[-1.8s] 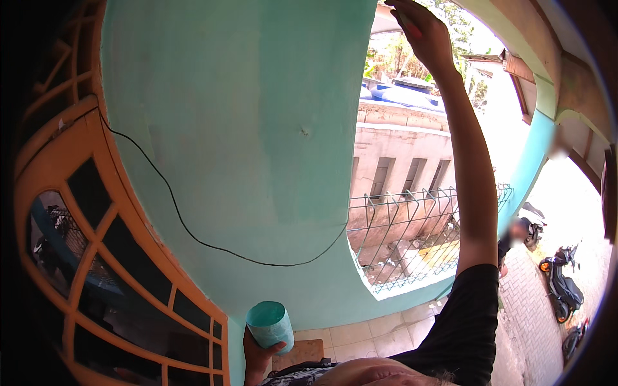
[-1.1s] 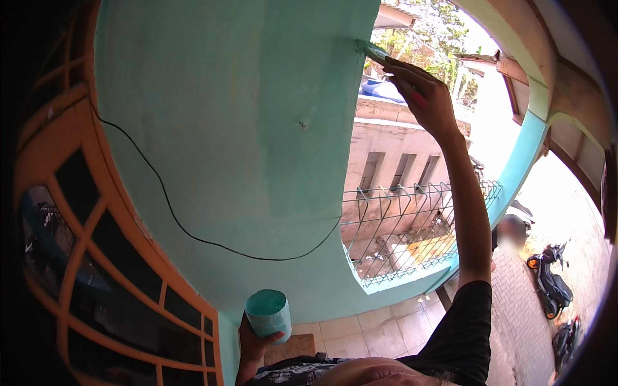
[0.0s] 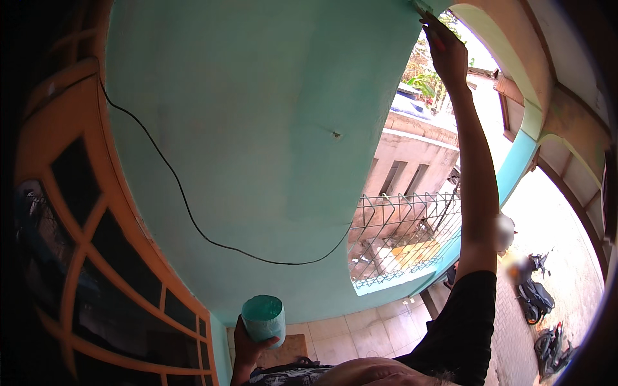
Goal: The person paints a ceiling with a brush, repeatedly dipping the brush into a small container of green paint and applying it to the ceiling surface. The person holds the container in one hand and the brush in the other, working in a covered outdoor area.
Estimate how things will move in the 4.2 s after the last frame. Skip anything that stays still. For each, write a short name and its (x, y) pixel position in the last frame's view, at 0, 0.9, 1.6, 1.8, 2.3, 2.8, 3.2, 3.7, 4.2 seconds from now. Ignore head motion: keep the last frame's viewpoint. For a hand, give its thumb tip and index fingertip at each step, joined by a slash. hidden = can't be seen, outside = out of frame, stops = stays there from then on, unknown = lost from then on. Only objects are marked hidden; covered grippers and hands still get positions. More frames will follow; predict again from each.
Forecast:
small green paint container: (264, 319) (236, 326) (233, 341) (228, 344) (225, 343) (238, 348) (244, 356) (243, 361) (239, 359)
wooden paintbrush with red handle tip: (428, 22) (382, 272) (352, 293) (353, 304) (346, 307) (283, 335) (263, 350) (248, 352) (243, 351)
left hand: (280, 340)/(255, 311) (249, 345)/(227, 319) (247, 361)/(223, 334) (240, 363)/(217, 337) (237, 362)/(214, 334) (247, 372)/(227, 336) (251, 378)/(230, 341) stops
right hand: (427, 31)/(428, 18) (399, 288)/(399, 278) (371, 307)/(367, 297) (371, 315)/(365, 304) (358, 317)/(360, 304) (305, 335)/(300, 322) (267, 357)/(257, 347) (246, 362)/(239, 350) (245, 359)/(239, 348)

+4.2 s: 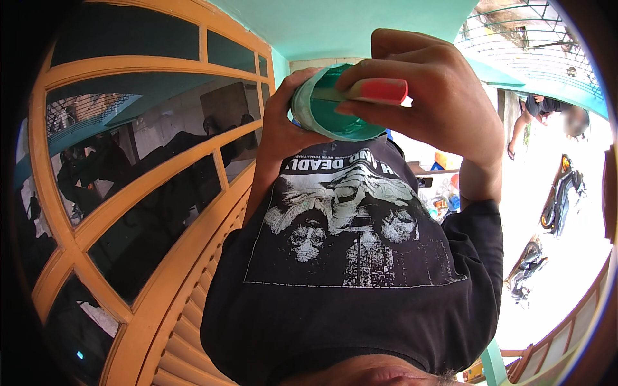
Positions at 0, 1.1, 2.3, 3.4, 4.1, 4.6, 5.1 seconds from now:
small green paint container: (333, 104) (322, 83) (309, 76) hidden (316, 77) (312, 74) (309, 73)
wooden paintbrush with red handle tip: (359, 92) (423, 63) (422, 46) (425, 46) (436, 51) (433, 47) (431, 43)
left hand: (343, 138)/(320, 74) (337, 127)/(299, 66) (330, 122)/(284, 64) unknown
right hand: (360, 108)/(354, 84) (471, 78)/(464, 42) (471, 68)/(457, 38) (473, 70)/(461, 39) (490, 76)/(480, 43) (482, 66)/(471, 42) (485, 63)/(472, 38)

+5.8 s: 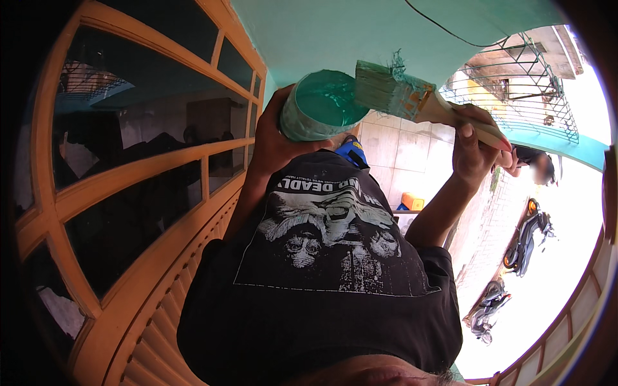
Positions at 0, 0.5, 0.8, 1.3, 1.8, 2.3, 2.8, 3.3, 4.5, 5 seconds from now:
small green paint container: (324, 103) (326, 104) (326, 104) (328, 105) (325, 103) (324, 102) (323, 102) (320, 94) (315, 89) (311, 90)
wooden paintbrush with red handle tip: (430, 104) (433, 100) (421, 97) (428, 102) (433, 105) (440, 108) (448, 103) hidden hidden hidden
right hand: (460, 125)/(460, 102) (464, 128)/(464, 102) (455, 118)/(452, 96) (460, 122)/(457, 99) (465, 128)/(463, 106) (473, 131)/(468, 107) (479, 128)/(473, 108) unknown

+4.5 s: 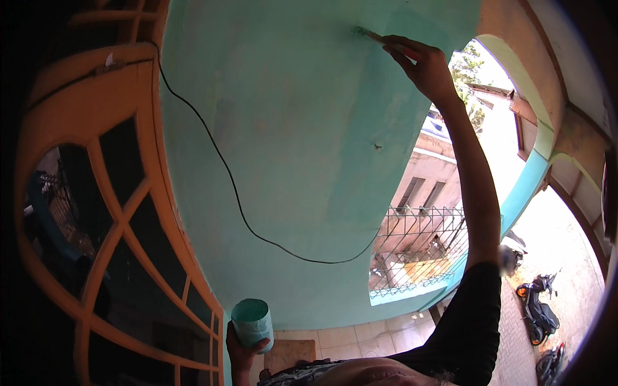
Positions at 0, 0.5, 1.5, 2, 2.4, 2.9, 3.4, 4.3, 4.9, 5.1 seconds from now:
wooden paintbrush with red handle tip: (384, 41) (376, 61) (386, 52) (362, 104) (369, 47) (341, 150) (357, 82) (336, 149) (335, 177) (322, 225)
right hand: (388, 51)/(385, 39) (379, 72)/(375, 57) (377, 58)/(374, 42) (366, 103)/(361, 96) (377, 37)/(376, 35) (346, 165)/(339, 150) (364, 100)/(361, 88) (342, 161)/(336, 152) (338, 197)/(330, 187) (327, 240)/(319, 230)

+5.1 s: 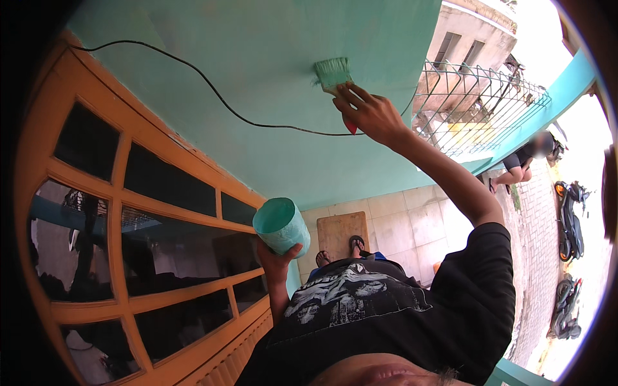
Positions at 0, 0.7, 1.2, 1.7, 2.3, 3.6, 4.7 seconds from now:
wooden paintbrush with red handle tip: (340, 91) (341, 31) (340, 90) (339, 107) outside (333, 5) (343, 108)
right hand: (351, 109)/(337, 98) (350, 38)/(336, 27) (354, 104)/(341, 99) (351, 121)/(341, 113) (333, 9)/(319, 4) (350, 18)/(327, 10) (356, 126)/(346, 119)

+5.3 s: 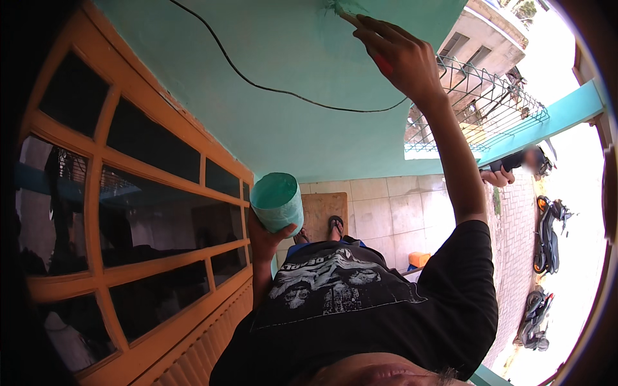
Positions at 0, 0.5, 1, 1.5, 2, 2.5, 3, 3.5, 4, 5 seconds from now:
wooden paintbrush with red handle tip: (359, 27) (340, 89) (339, 3) (332, 90) hidden hidden hidden hidden hidden outside
right hand: (369, 43)/(356, 34) (350, 103)/(339, 98) (354, 16)/(337, 5) (336, 107)/(331, 100) unknown

